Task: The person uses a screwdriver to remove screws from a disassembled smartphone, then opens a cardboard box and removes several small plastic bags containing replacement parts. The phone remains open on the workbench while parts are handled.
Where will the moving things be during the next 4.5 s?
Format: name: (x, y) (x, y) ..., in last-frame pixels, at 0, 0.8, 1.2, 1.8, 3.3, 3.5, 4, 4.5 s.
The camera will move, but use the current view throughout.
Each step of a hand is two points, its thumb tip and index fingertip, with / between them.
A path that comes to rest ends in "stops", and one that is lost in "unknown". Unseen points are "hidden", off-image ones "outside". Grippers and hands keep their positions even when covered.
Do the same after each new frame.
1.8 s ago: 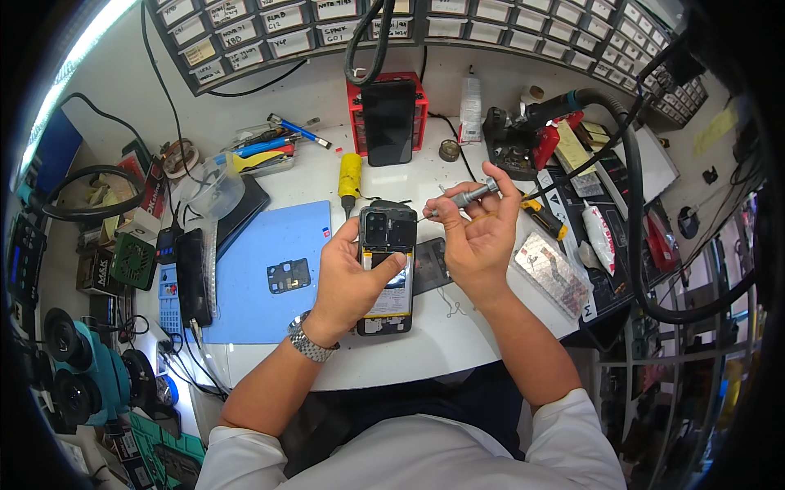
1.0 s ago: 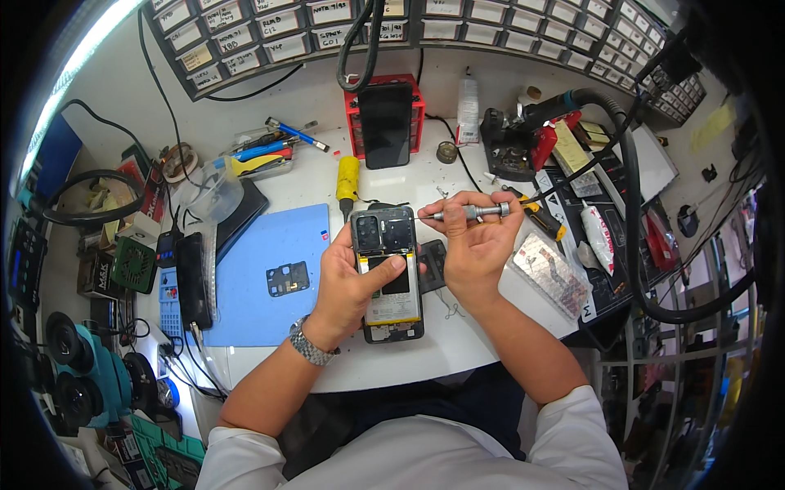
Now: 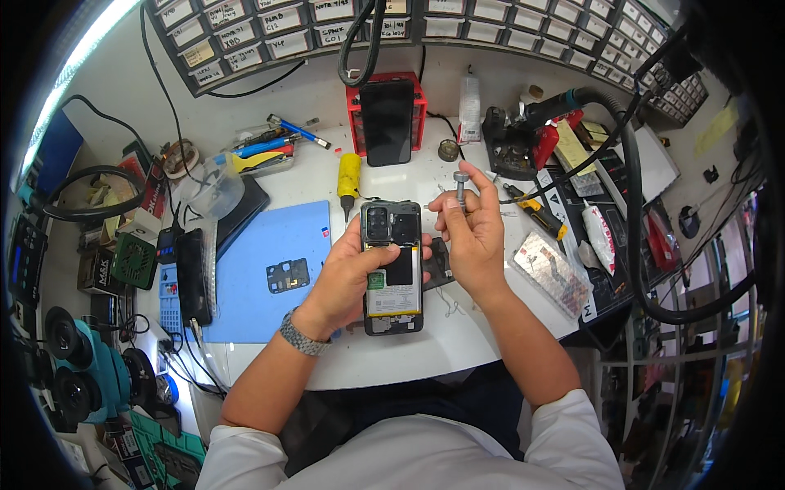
opened smartphone with exposed battery: (392, 267) (371, 240) (370, 241) (378, 245) stops
gray precision screwdriver: (461, 196) (417, 114) (416, 115) (419, 153) (425, 154) (424, 154) (421, 156) (420, 162)
left hand: (398, 249)/(402, 212) (363, 222)/(363, 199) (363, 224)/(366, 200) (370, 224)/(368, 201) (374, 227)/(373, 210) stops
right hand: (441, 204)/(457, 170) (359, 138)/(423, 106) (368, 131)/(429, 107) (419, 162)/(412, 141) (427, 161)/(413, 129) (425, 160)/(413, 129) (421, 159)/(411, 128) (423, 168)/(409, 136)

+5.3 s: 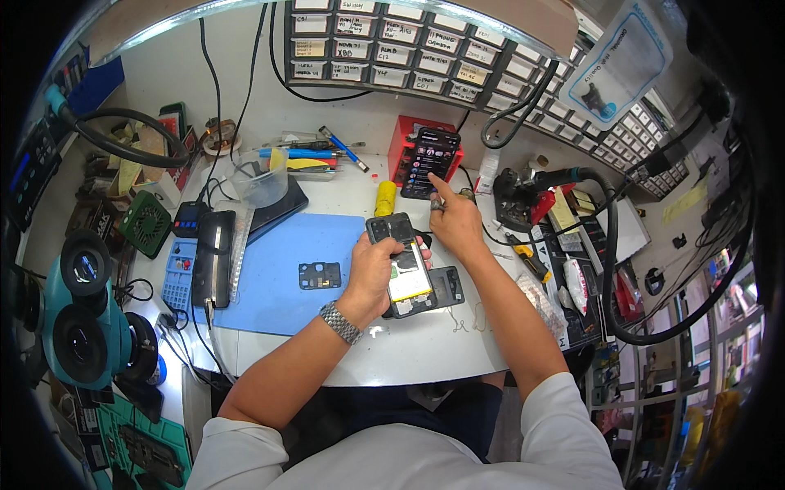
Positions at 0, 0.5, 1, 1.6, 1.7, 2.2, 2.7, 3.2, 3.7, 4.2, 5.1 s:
opened smartphone with exposed battery: (402, 265) (403, 265) (405, 267) (417, 287) (418, 287) (418, 288) stops
gray precision screwdriver: (438, 203) (443, 204) (450, 210) (488, 229) (482, 230) (481, 231) (478, 234) (467, 239) (460, 234) (468, 233) (444, 255)
left hand: (402, 245)/(404, 231) (402, 246)/(403, 231) (411, 253)/(407, 232) (428, 279)/(427, 250) stops
right hand: (435, 200)/(431, 176) (441, 206)/(436, 176) (440, 207)/(440, 200) (466, 229)/(510, 203) (459, 232)/(497, 202) (456, 234)/(496, 205) (454, 237)/(492, 210) (452, 242)/(483, 215) (440, 249)/(476, 205) (444, 247)/(486, 205) (433, 259)/(461, 225)

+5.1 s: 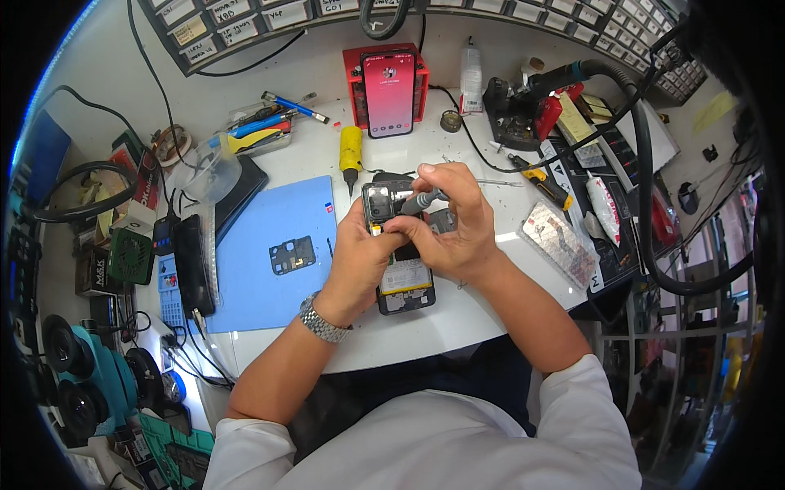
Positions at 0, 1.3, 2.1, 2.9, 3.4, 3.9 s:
opened smartphone with exposed battery: (400, 252) (353, 216) (378, 228) (378, 226) (384, 229) (395, 240)
gray precision screwdriver: (420, 202) (424, 200) (439, 131) (412, 127) (431, 130) (447, 177)
left hand: (410, 230)/(401, 195) (357, 200)/(348, 172) (383, 212)/(373, 183) (383, 211)/(373, 182) (389, 212)/(381, 183) (406, 225)/(396, 189)
right hand: (413, 207)/(426, 161) (426, 238)/(399, 174) (437, 163)/(413, 140) (406, 154)/(391, 133) (428, 159)/(411, 124) (420, 191)/(458, 132)

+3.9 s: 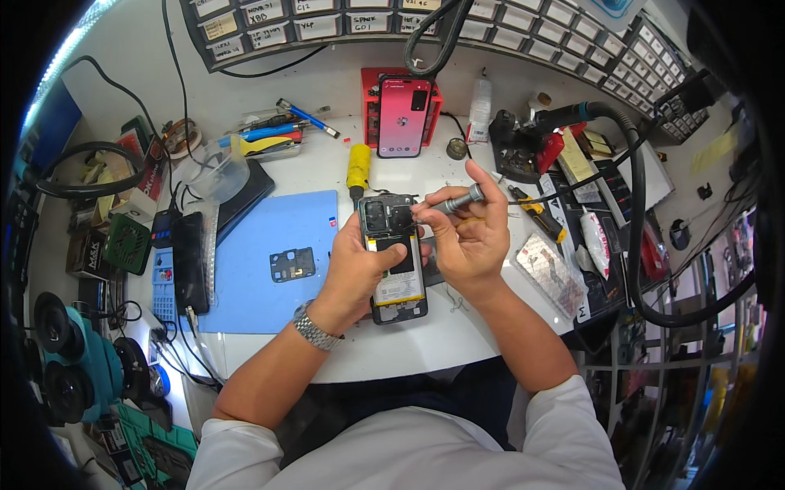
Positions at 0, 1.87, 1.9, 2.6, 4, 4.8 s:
opened smartphone with exposed battery: (395, 260) (397, 273) (398, 272) (401, 261) (353, 224) (351, 225)
gray precision screwdriver: (451, 205) (423, 238) (422, 238) (433, 211) (412, 228) (406, 246)
left hand: (407, 247)/(400, 211) (413, 260)/(402, 216) (413, 262)/(402, 218) (413, 262)/(402, 217) (356, 207)/(349, 179) (350, 210)/(334, 189)
right hand: (425, 216)/(465, 163) (410, 234)/(441, 190) (408, 239)/(435, 198) (414, 233)/(448, 168) (392, 247)/(421, 182) (383, 255)/(389, 222)

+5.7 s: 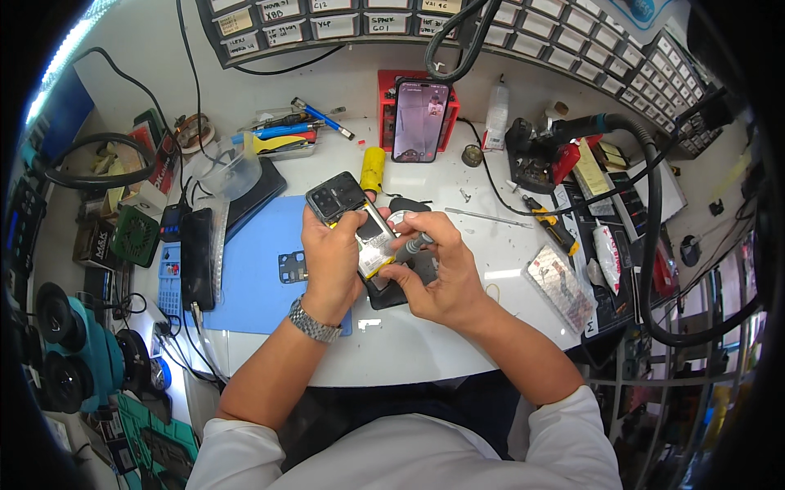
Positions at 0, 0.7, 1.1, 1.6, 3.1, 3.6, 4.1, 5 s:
gray precision screwdriver: (410, 249) (413, 244) (407, 251) (430, 230) (395, 266) (399, 258) (393, 264) (427, 234)
right hand: (396, 262)/(406, 218) (398, 262)/(415, 203) (396, 265)/(408, 211) (414, 254)/(451, 177) (386, 283)/(392, 248) (387, 269)/(393, 232) (398, 268)/(404, 233) (411, 260)/(440, 183)

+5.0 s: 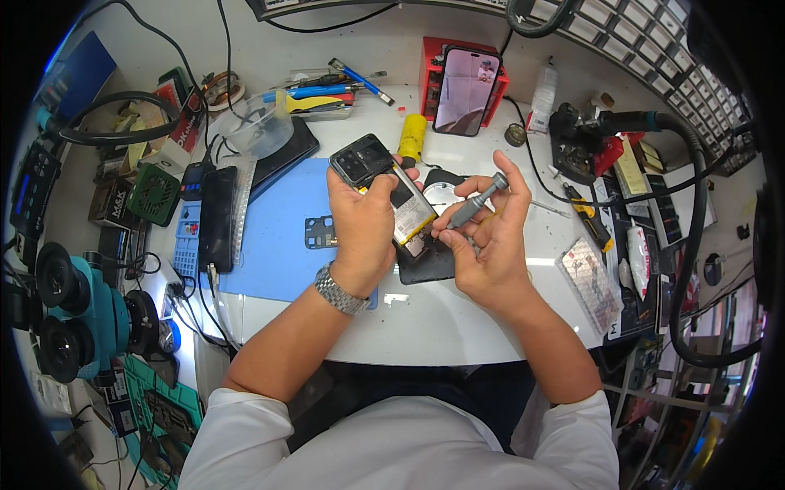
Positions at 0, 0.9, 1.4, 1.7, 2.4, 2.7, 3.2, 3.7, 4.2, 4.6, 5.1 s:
opened smartphone with exposed battery: (390, 196) (403, 198) (419, 209) (420, 209) (396, 182) (398, 173) (390, 179) (381, 178) stops
gray precision screwdriver: (470, 208) (496, 170) (505, 170) (512, 159) (539, 172) stops
thin metal pry tool: (542, 206) (542, 206) (542, 206) (508, 177) (542, 225) (532, 278) (570, 183) (562, 181) (583, 220) (569, 218) (560, 223)
left hand: (395, 176)/(371, 155) (408, 185)/(398, 149) (432, 200)/(420, 156) (431, 199)/(421, 158) (366, 151)/(383, 133) (378, 154)/(384, 131) (378, 144)/(382, 152) (373, 138)/(375, 159) (383, 145)/(382, 154) (386, 149)/(372, 160) (387, 150)/(374, 155)
right hand: (446, 235)/(486, 157) (504, 194)/(494, 180) (501, 192)/(502, 186) (511, 185)/(509, 177) (414, 274)/(422, 238) (430, 249)/(439, 231) (515, 195)/(506, 160) (521, 178)/(534, 137) (472, 210)/(471, 196) (467, 215)/(474, 200) (460, 218)/(470, 205)

